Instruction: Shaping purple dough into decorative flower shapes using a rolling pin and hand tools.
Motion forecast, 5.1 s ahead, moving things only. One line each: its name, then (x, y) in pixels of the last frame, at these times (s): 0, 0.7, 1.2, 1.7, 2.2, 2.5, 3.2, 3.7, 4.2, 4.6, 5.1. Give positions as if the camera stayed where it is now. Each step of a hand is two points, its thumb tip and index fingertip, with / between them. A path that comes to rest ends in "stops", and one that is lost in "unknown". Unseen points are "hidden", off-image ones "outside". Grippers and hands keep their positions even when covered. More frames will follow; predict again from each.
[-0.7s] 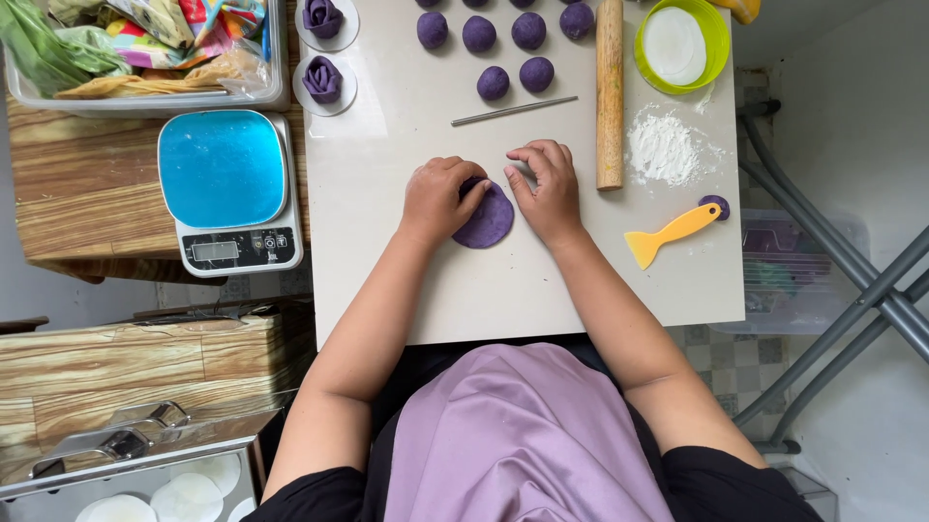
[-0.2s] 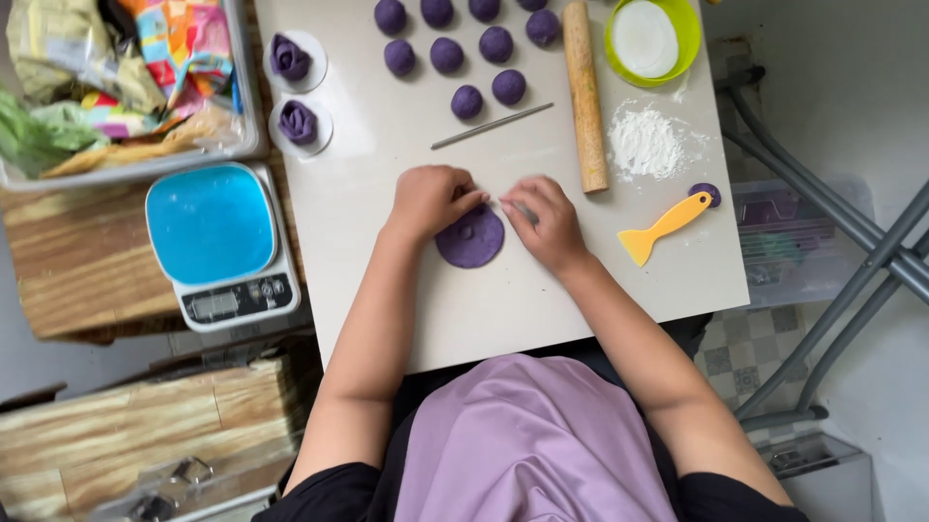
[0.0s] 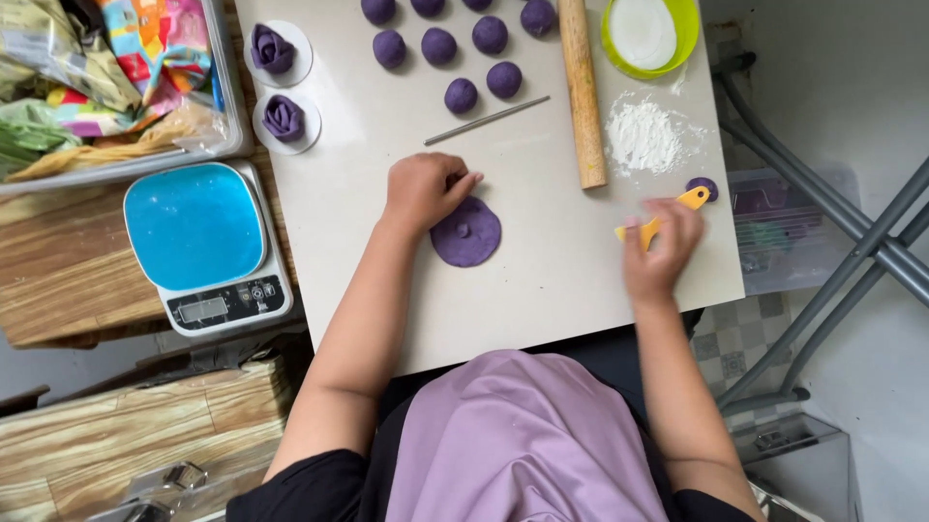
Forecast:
yellow plastic dough scraper: (660, 218) (659, 257) (646, 263) (580, 238) (492, 234) (488, 236) (489, 236) (499, 243) (522, 243) (508, 242) (549, 230)
left hand: (475, 178)/(462, 185) (466, 171)/(461, 178) (455, 158)/(447, 177) (445, 145)/(445, 157) (441, 142)/(443, 149) (442, 141)/(445, 147) (443, 135)/(444, 147) (444, 140)/(448, 148) stops
right hand: (625, 220)/(644, 207) (662, 238)/(741, 207) (626, 273)/(653, 264) (571, 249)/(585, 245) (482, 239)/(481, 226) (477, 241)/(476, 228) (477, 239)/(475, 231) (483, 242)/(486, 239) (502, 245)/(505, 240) (492, 243)/(495, 239) (529, 223)/(537, 227)

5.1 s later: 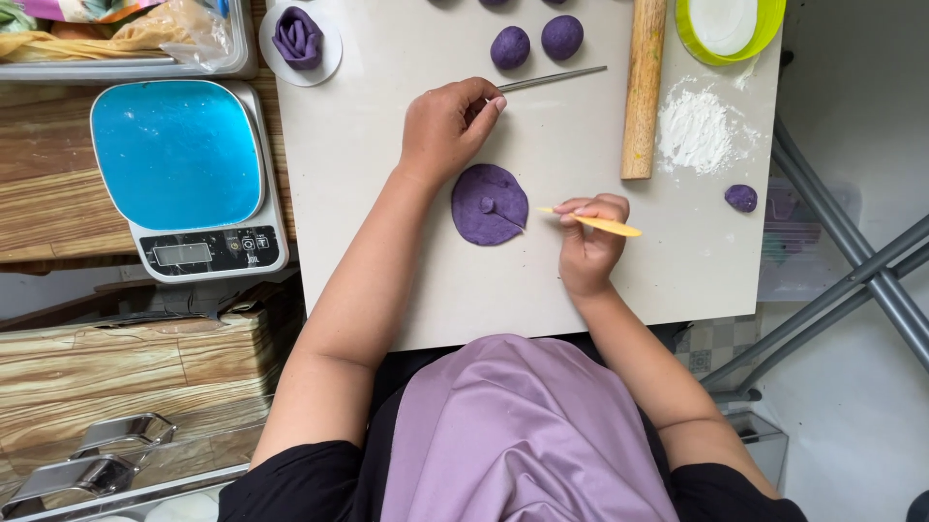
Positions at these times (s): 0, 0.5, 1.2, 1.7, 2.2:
yellow plastic dough scraper: (589, 220) (580, 186) (534, 184) (526, 188) (535, 174)
right hand: (571, 210)/(580, 217) (562, 181)/(578, 180) (516, 190)/(541, 158) (506, 190)/(527, 166) (520, 174)/(539, 163)

